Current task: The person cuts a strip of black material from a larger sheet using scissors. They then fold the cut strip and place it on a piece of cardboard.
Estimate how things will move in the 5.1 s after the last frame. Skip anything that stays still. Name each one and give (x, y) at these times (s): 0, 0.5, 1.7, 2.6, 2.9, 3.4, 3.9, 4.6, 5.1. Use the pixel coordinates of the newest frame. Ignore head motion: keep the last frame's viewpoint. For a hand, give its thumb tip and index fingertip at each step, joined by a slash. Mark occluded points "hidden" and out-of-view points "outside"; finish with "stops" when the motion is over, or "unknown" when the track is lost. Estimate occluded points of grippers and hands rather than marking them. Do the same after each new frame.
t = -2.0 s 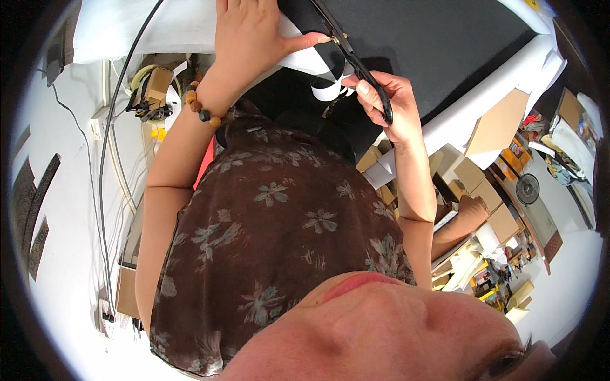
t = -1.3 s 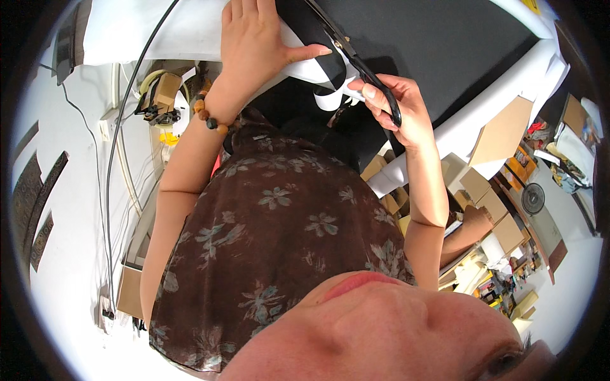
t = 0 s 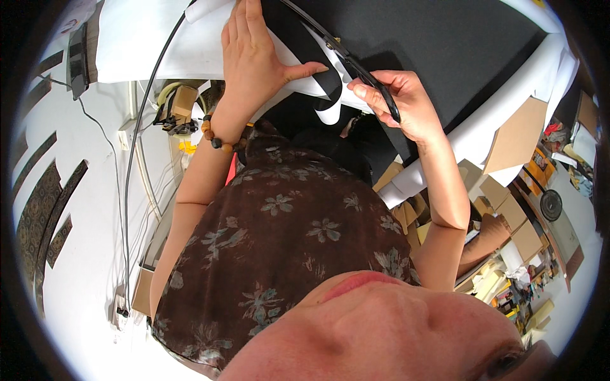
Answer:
black tailor's scissors: (338, 49) (344, 45) (424, 0) (370, 28) (374, 22) (371, 16) outside outside outside
narrow black strip with white backing: (299, 40) (296, 39) (321, 51) (309, 47) (312, 47) (316, 46) (316, 55) (290, 42) (203, 50)
large black sheet with curled white backing: (446, 57) (446, 57) (446, 57) (446, 57) (446, 57) (446, 57) (446, 57) (446, 57) (463, 104)
left hand: (313, 66)/outside (313, 67)/outside (306, 31)/outside (270, 13)/outside (271, 14)/outside (272, 16)/outside (277, 17)/outside (255, 18)/(237, 1) unknown
right hand: (354, 87)/(353, 95) (370, 86)/(364, 91) (413, 37)/(422, 17) (405, 63)/(401, 58) (414, 57)/(411, 52) (416, 50)/(408, 46) (456, 25)/(455, 5) outside outside

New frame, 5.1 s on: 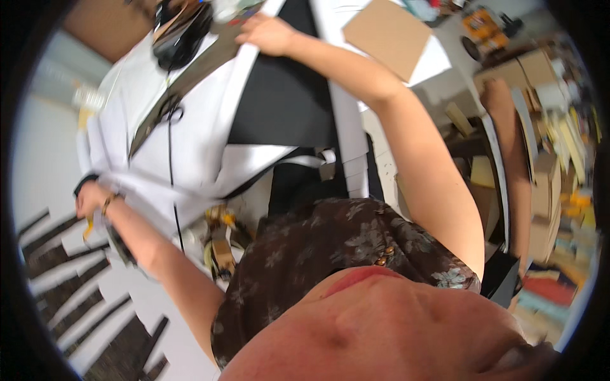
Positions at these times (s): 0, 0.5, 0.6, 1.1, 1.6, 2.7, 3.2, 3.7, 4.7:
narrow black strip with white backing: (191, 196) (190, 153) (202, 176) (202, 176) (287, 151) (289, 139) (287, 138) (321, 132) (345, 99)
large black sheet with curled white backing: (284, 90) (312, 88) (311, 87) (349, 88) (466, 113) (500, 132) stops
left hand: (77, 205)/(77, 201) (80, 120)/(69, 127) (105, 109)/(90, 109) (337, 76)/(310, 46) (277, 162)/(275, 141) (235, 170)/(236, 153) (181, 179)/(176, 175) (298, 106)/(292, 120) (321, 92)/(332, 92)
right hand: (252, 41)/(242, 41) (288, 50)/(271, 41) (307, 57)/(295, 31) (344, 70)/(361, 53) (476, 92)/(497, 82) (365, 123)/(348, 110) (463, 100)/(464, 107) (333, 114)/(330, 80) (329, 104)/(335, 93)

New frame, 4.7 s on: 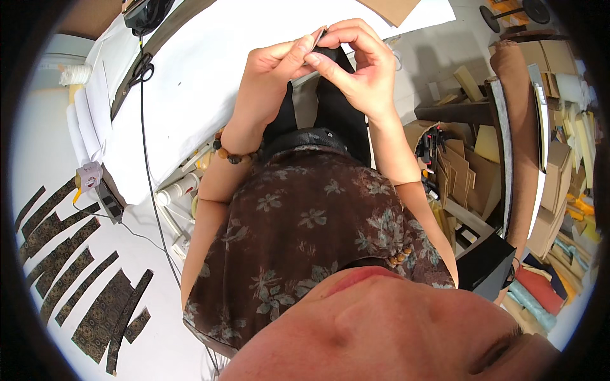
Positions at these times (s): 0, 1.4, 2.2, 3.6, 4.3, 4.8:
black tailor's scissors: (130, 83) (152, 67) (287, 76) (240, 51) stops
narrow black strip with white backing: (329, 52) (250, 148) (256, 163) (296, 130) (318, 128) (318, 126)
left hand: (303, 42)/(321, 42) (172, 131)/(180, 137) (221, 123)/(231, 133) (273, 96)/(268, 70) (297, 96)/(290, 61) (297, 95)/(290, 62)
right hand: (312, 57)/(321, 44) (162, 50)/(160, 45) (346, 110)/(340, 96) (285, 99)/(281, 89) (305, 98)/(304, 89) (306, 98)/(302, 89)

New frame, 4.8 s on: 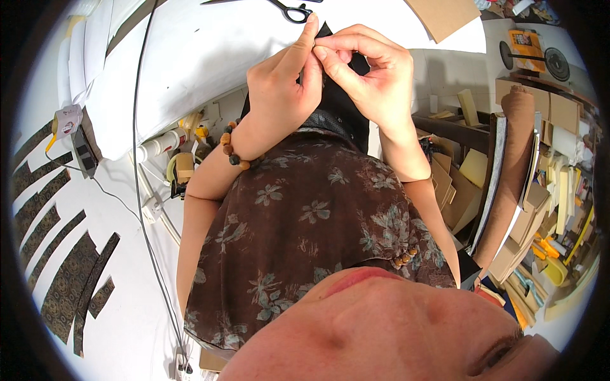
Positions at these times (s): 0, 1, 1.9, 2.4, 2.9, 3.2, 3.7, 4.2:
narrow black strip with white backing: (331, 81) (362, 60) (421, 122) (417, 123) (401, 119) (393, 88) (351, 51) (348, 41)
brown cardboard panel: (444, 15) (444, 15) outside outside outside (105, 79) (45, 143) (29, 148)
left hand: (313, 50)/(319, 16) (325, 38)/(336, 53) (401, 16)/(411, 3) unknown
right hand: (323, 53)/(321, 45) (376, 65)/(377, 62) (458, 108)/(475, 118) (469, 116)/(484, 128) (435, 77)/(460, 74) (376, 31)/outside unknown

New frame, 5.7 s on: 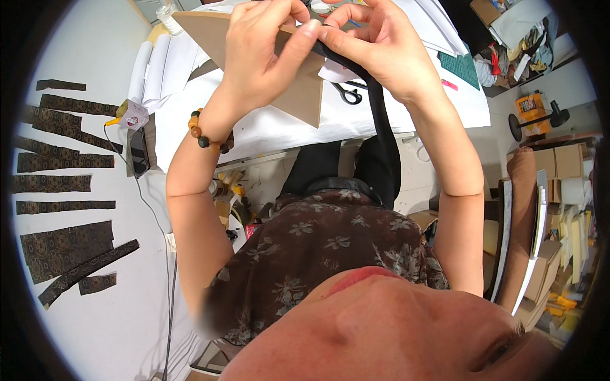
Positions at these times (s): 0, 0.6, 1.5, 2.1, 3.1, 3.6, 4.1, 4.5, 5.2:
narrow black strip with white backing: (377, 107) (365, 100) (339, 119) (348, 126) (396, 68) (390, 89) (362, 95) (348, 83) (346, 79)
brown cardboard panel: (274, 67) (279, 66) (222, 88) (227, 91) (282, 76) (274, 92) (271, 95) (282, 90) (282, 88)
left hand: (308, 26)/(307, 20) (310, 38)/(309, 29) (282, 109)/(315, 103) (290, 115)/(339, 109) (184, 49)/(165, 46) (192, 67)/(174, 62) (191, 70)/(173, 64) (185, 65)/(174, 63) (190, 67)/(173, 64)
right hand: (321, 32)/(326, 4) (334, 32)/(334, 15) (339, 106)/(335, 65) (350, 105)/(343, 67) (462, 96)/(463, 110) (512, 156)/(512, 167) (449, 147)/(455, 142) (363, 94)/(374, 92) (368, 78)/(375, 95)

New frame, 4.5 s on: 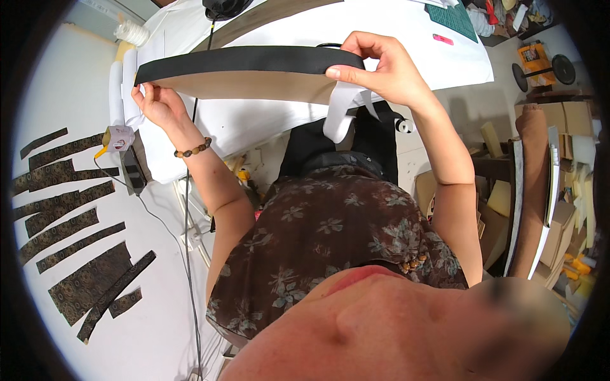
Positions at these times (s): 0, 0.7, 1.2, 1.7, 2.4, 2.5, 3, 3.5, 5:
narrow black strip with white backing: (319, 59) (315, 55) (305, 61) (271, 59) (270, 61) (270, 61) (266, 60) (271, 61) (271, 71)
brown cardboard panel: (246, 84) (246, 83) (243, 86) (238, 88) (239, 89) (237, 90) (235, 91) (241, 89) (240, 97)
left hand: (148, 82)/(137, 84) (154, 82)/(137, 85) (153, 84)/(136, 86) (154, 84)/(137, 88) (153, 81)/(138, 87) (153, 82)/(138, 87) (125, 94)/(137, 93) (136, 74)/(136, 86) (136, 75)/(139, 79)
right hand: (332, 73)/(346, 67) (332, 56)/(347, 72) (334, 65)/(348, 80) (347, 64)/(356, 80) (345, 62)/(353, 81) (344, 61)/(352, 81) (341, 62)/(348, 81) (340, 67)/(347, 86) (333, 78)/(340, 96)

